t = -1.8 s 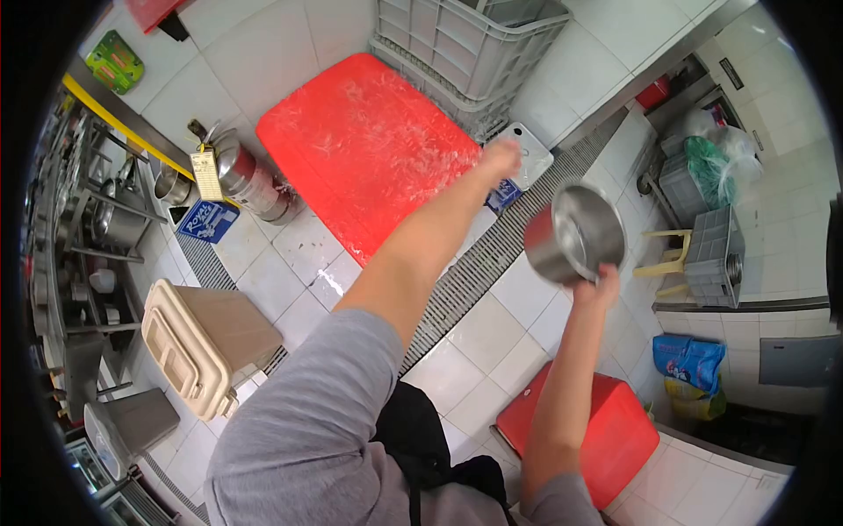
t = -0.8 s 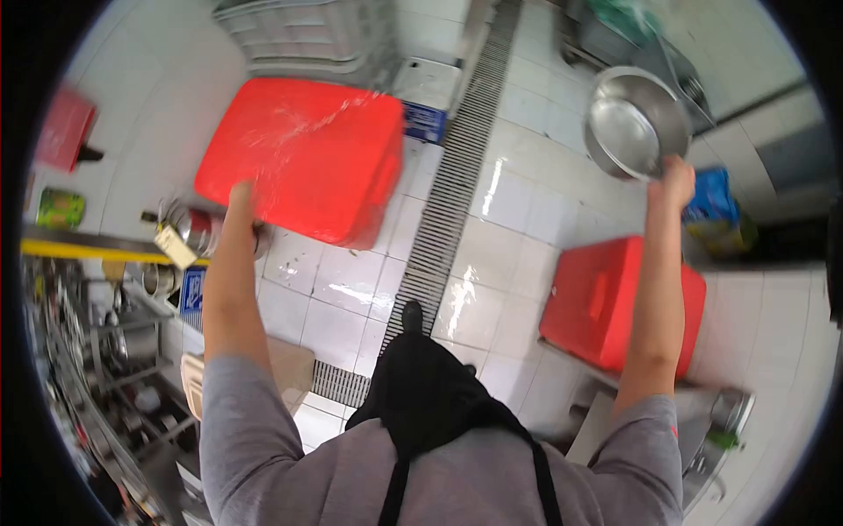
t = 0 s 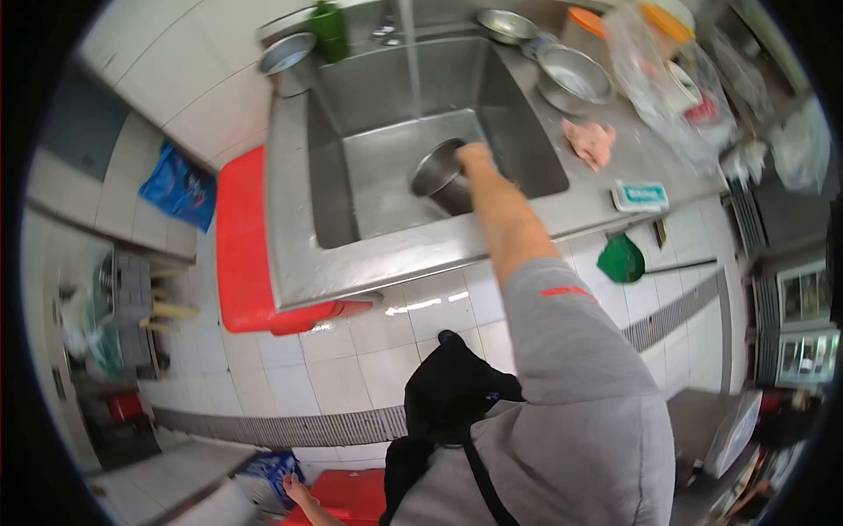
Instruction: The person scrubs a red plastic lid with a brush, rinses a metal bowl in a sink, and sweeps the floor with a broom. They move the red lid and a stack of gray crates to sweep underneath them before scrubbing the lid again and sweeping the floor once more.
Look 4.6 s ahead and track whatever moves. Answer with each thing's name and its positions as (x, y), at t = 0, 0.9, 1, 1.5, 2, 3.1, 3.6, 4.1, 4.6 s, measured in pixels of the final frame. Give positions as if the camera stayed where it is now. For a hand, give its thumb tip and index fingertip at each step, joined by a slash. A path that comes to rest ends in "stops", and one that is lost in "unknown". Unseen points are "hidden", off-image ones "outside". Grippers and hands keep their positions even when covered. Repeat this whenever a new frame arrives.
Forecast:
stainless steel pot: (445, 176) (409, 176) (409, 176) (409, 176) hidden hidden hidden hidden hidden
broom with metal handle: (660, 233) (660, 233) (660, 233) (660, 233) (741, 219) (599, 500) outside outside outside
left hand: (292, 471)/(287, 469) (362, 404)/(356, 401) (387, 386)/(381, 377) (704, 238)/(701, 224) (761, 165)/(758, 163) (594, 522)/(590, 520) outside outside outside
right hand: (461, 152)/(464, 156) (654, 399)/(648, 399) (639, 393)/(636, 393) (646, 422)/(644, 422) (685, 412)/(682, 413) outside unknown

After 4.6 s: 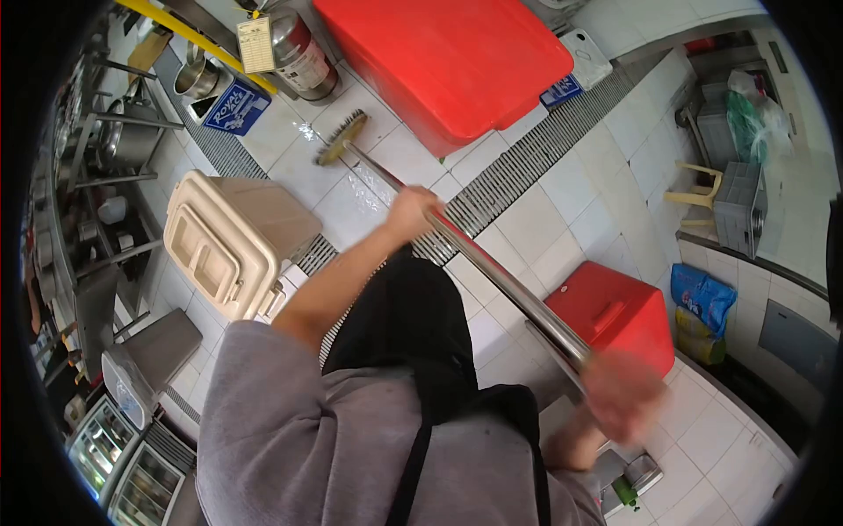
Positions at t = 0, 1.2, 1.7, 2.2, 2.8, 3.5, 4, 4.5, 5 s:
broom with metal handle: (445, 229) (397, 212) (433, 239) (417, 204) (389, 187) (366, 189) (373, 214) (324, 200) (521, 276)
left hand: (439, 211)/(437, 209) (381, 198)/(364, 202) (404, 233)/(408, 226) (397, 191)/(391, 190) (388, 163)/(383, 162) (368, 164)/(358, 164) (377, 195)/(366, 196) (319, 177)/(310, 179) (522, 268)/(508, 266)
right hand: (634, 420)/(607, 417) (498, 320)/(487, 327) (551, 386)/(534, 381) (542, 323)/(529, 331) (499, 269)/(485, 279) (498, 242)/(472, 244) (527, 294)/(507, 303) (428, 227)/(413, 240) (717, 453)/(699, 432)

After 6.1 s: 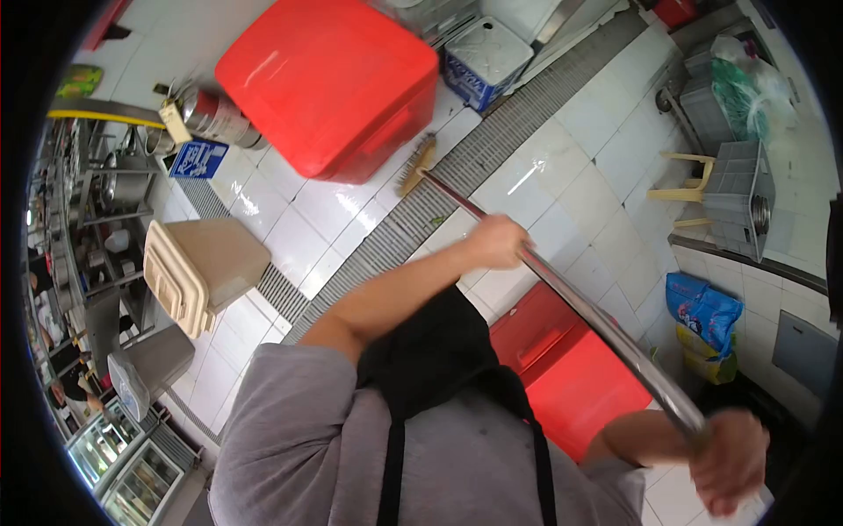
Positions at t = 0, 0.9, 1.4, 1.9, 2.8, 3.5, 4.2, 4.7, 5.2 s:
broom with metal handle: (531, 258) (621, 92) (605, 26) (476, 55) (390, 47) (477, 8) outside outside outside
large red plastic cooler box with lid: (332, 87) (332, 87) (332, 87) (330, 78) (296, 122) stops
left hand: (517, 243)/(512, 241) (598, 146)/(595, 142) (384, 152)/(396, 153) (351, 151)/(358, 138) (271, 242)/(280, 239) (474, 46)/(464, 48) outside/(428, 11) outside outside

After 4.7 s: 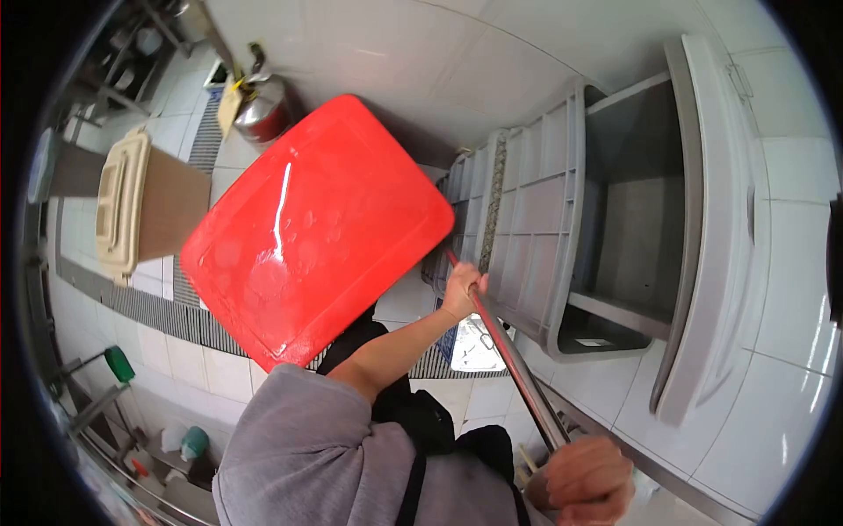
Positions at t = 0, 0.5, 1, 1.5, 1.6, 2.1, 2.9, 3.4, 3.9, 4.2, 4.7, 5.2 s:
broom with metal handle: (477, 300) (526, 217) (508, 189) (536, 260) (539, 277) (479, 406) (433, 507) outside (397, 496) (409, 486) (437, 485) (273, 467)
large red plastic cooler box with lid: (316, 230) (316, 230) (316, 230) (316, 230) (316, 230) (316, 230) (316, 230) (316, 230) (317, 233) (310, 230) (345, 262) (323, 282)
left hand: (486, 274)/(476, 282) (511, 229)/(499, 232) (493, 199)/(481, 206) (496, 271)/(490, 257) (503, 283)/(503, 271) (476, 370)/(466, 368) (424, 472)/(422, 464) (337, 417)/(340, 412) (222, 295)/(234, 295) (231, 291)/(241, 288) (310, 351)/(318, 350) (326, 406)/(331, 410)
right hand: (559, 521)/(572, 508) (679, 409)/(705, 379) (689, 378)/(672, 369) (697, 516)/(700, 485) outside/(691, 498) outside outside outside outside outside outside outside

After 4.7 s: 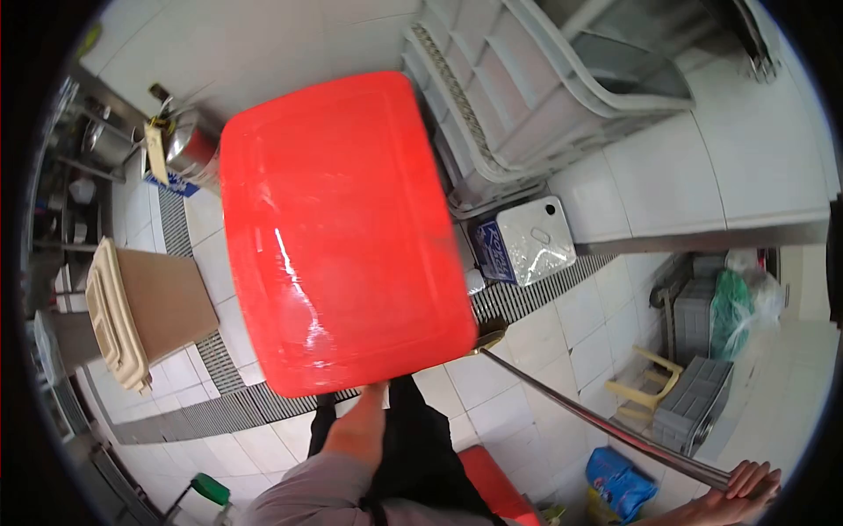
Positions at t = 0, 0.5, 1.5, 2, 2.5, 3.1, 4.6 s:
broom with metal handle: (586, 414) (304, 500) (189, 397) (265, 323) (341, 259) outside hidden
large red plastic cooler box with lid: (342, 237) (308, 242) (330, 212) (346, 213) (359, 214) stops
left hand: (353, 350)/(362, 345) (386, 392)/(395, 395) (236, 188)/(212, 177) unknown

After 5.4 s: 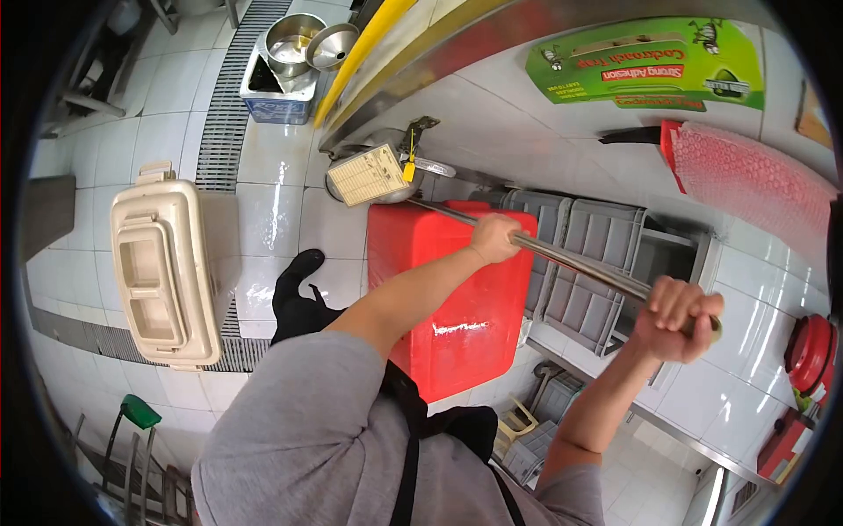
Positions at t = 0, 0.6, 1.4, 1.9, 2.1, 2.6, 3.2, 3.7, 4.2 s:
broom with metal handle: (522, 239) (506, 228) (404, 242) (523, 278) (494, 254) (405, 233) (402, 205) (381, 225) (343, 234)
left hand: (525, 232)/(509, 236) (515, 229)/(502, 221) (459, 205)/(460, 208) (530, 276)/(513, 273) (508, 251)/(492, 249) (439, 220)/(434, 219) (419, 240)/(417, 232) (376, 279)/(370, 240) (399, 230)/(398, 222)
right hand: (708, 315)/(698, 313) (527, 297)/(543, 293) (384, 241)/(398, 228) (626, 398)/(624, 391) (520, 347)/(527, 344) (335, 264)/(345, 263) (337, 245)/(344, 240) (371, 322)/(380, 322) (266, 310)/(269, 303)

